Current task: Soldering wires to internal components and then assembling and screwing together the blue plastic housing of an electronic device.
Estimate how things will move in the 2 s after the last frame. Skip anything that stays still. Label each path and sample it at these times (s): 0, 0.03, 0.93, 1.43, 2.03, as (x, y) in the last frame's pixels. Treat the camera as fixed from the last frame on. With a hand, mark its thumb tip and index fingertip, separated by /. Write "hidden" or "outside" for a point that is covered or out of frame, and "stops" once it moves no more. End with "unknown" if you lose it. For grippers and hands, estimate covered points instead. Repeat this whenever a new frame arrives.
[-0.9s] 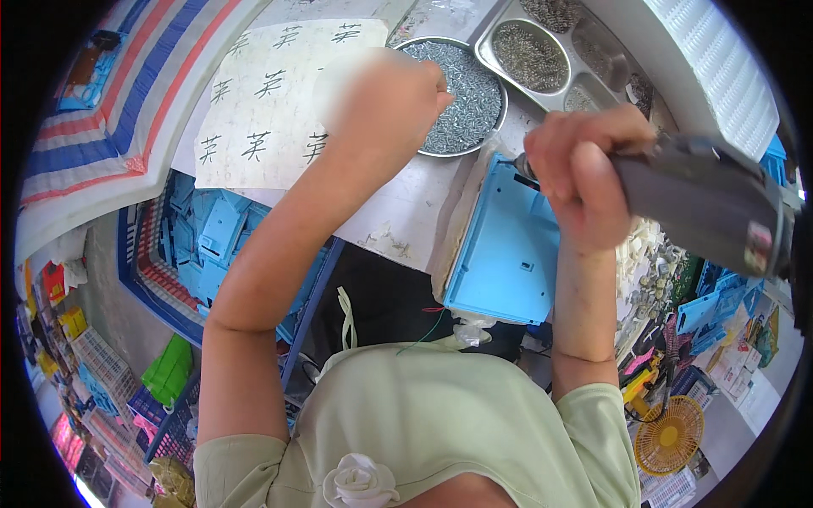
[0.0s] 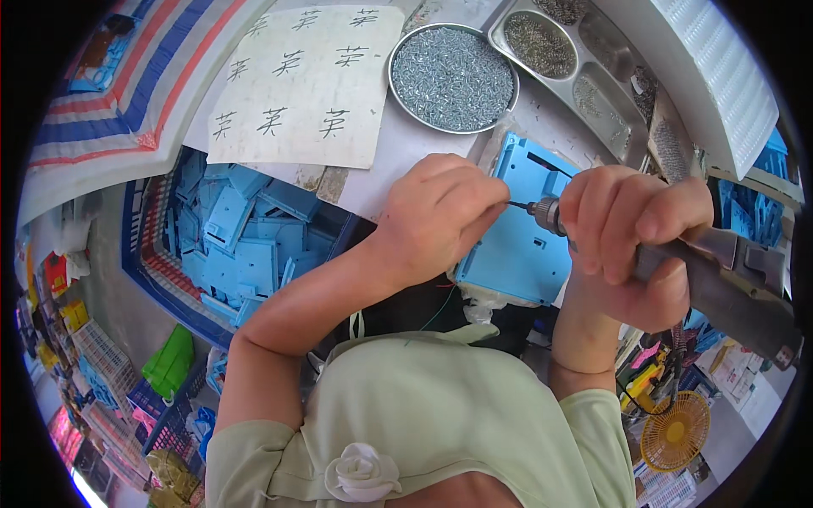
grey electric screwdriver: (692, 273) (692, 275) (657, 319) (618, 335) (647, 374)
left hand: (494, 207)/(504, 193) (495, 208)/(505, 196) (455, 74)/(447, 68) (469, 88)/(454, 86) (478, 257)/(484, 249)
right hand: (680, 283)/(657, 230) (679, 283)/(656, 232) (632, 329)/(614, 268) (504, 310)/(528, 275) (626, 403)/(629, 346)

